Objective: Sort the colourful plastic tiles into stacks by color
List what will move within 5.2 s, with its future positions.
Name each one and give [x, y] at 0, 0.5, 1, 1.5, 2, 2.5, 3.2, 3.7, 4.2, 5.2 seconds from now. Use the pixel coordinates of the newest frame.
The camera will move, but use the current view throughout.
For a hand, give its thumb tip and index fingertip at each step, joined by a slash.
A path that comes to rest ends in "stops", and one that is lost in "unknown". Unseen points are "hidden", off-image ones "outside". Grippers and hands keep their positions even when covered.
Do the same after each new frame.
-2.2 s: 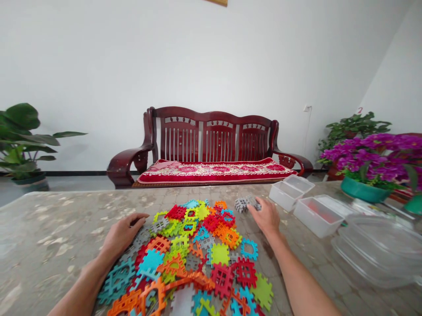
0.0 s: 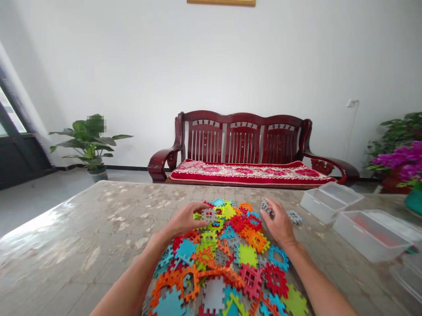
grey lattice tile: [208, 214] [221, 216] [223, 217] [247, 205] [269, 204] stops
grey lattice tile: hidden hidden hidden hidden hidden hidden [233, 243] [233, 243] [223, 248] [231, 216]
left hand: [207, 222]/[210, 207] [190, 207]/[190, 198] [170, 217]/[172, 214] stops
right hand: [264, 209]/[265, 199] [234, 226]/[230, 210] [228, 225]/[223, 210] [249, 210]/[246, 198] [271, 205]/[275, 198] [267, 212]/[278, 196] [269, 204]/[274, 196] [239, 230]/[234, 231] [222, 255]/[221, 255] [241, 217]/[232, 213]

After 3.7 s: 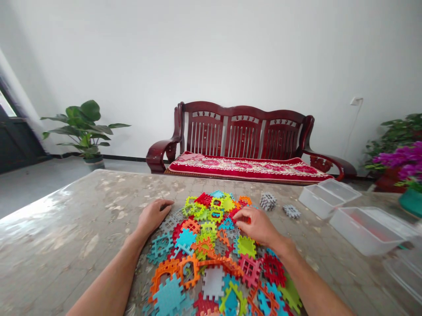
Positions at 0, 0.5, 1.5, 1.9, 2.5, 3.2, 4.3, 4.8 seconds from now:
grey lattice tile: [231, 235] [222, 239] [231, 208] [237, 209] [237, 208] [269, 197] stops
right hand: [238, 222]/[233, 223] [221, 245]/[220, 245] [241, 209]/[232, 205] [251, 210]/[245, 207] [236, 212]/[237, 204] [270, 199]/[277, 191] [268, 208]/[280, 196] [280, 205]/[285, 198]

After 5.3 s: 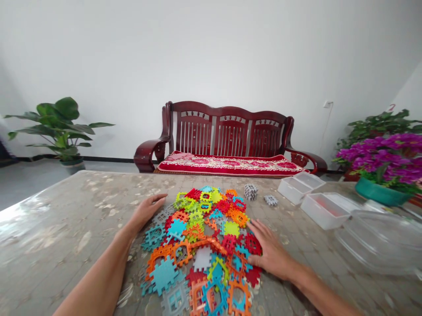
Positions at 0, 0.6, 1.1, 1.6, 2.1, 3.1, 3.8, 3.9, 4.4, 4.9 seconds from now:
pile of colourful plastic tiles: [203, 240] [204, 235] [205, 228] [202, 227] [202, 228] [199, 229] stops
orange lattice tile: hidden hidden hidden hidden hidden [211, 217] [210, 217] [211, 217] [220, 217] [225, 208]
left hand: [168, 198]/[167, 196] outside/[215, 254] [202, 284]/[218, 241] [184, 308]/[211, 277] [189, 276]/[204, 245] [164, 206]/[168, 204] stops
right hand: [246, 260]/[247, 224] [243, 308]/[233, 240] [227, 262]/[224, 225] [234, 209]/[231, 198] [230, 209]/[228, 202] [237, 207]/[233, 206] [215, 220]/[209, 206] [215, 220]/[209, 206] [225, 210]/[222, 206] [238, 203]/[236, 198]

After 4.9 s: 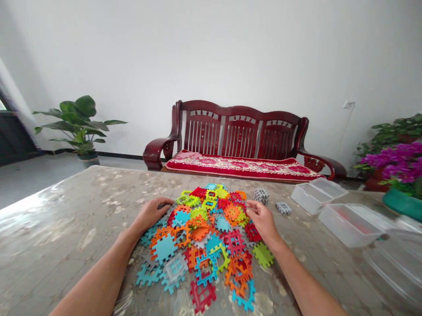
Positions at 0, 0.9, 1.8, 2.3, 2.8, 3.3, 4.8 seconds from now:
grey lattice tile: hidden [237, 228] [254, 210] [263, 216] [261, 215] [261, 215] [262, 192]
right hand: [248, 209]/[245, 203] [244, 238]/[232, 224] [263, 219]/[251, 201] [268, 224]/[262, 208] [269, 223]/[263, 209] [261, 220]/[260, 209] [261, 200]/[257, 193]

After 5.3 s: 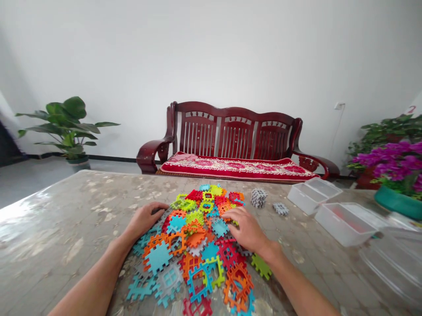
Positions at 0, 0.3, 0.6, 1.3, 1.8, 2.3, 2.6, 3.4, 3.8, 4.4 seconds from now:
grey lattice tile: hidden [235, 229] [234, 231] [234, 229] [245, 214] [254, 214] [255, 213] [257, 214] [260, 215] [262, 194]
right hand: [232, 225]/[221, 220] [238, 227]/[233, 225] [235, 237]/[230, 224] [236, 237]/[233, 224] [251, 218]/[243, 207] [255, 222]/[253, 207] [256, 219]/[255, 207] [259, 218]/[258, 211] [264, 221]/[260, 214] [265, 199]/[267, 190]

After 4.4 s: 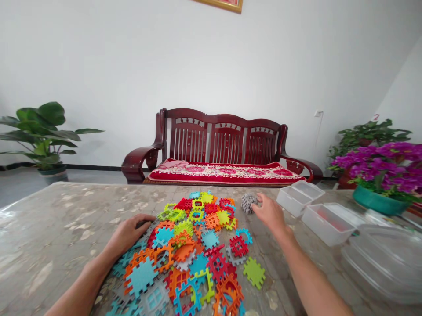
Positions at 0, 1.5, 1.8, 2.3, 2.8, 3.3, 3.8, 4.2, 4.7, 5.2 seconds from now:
orange lattice tile: [212, 221] [213, 225] [211, 230] [213, 233] [216, 235] [218, 238] stops
grey lattice tile: hidden hidden hidden hidden [209, 227] [223, 209] [234, 217] [236, 213] [272, 210] [270, 211]
right hand: [254, 204]/[256, 195] [220, 235]/[209, 227] [210, 240]/[211, 226] [213, 239]/[212, 227] [209, 230]/[210, 227] [229, 202]/[226, 212] [234, 220]/[235, 212] [237, 219]/[236, 208] [271, 213]/[276, 208] [268, 214]/[276, 206]

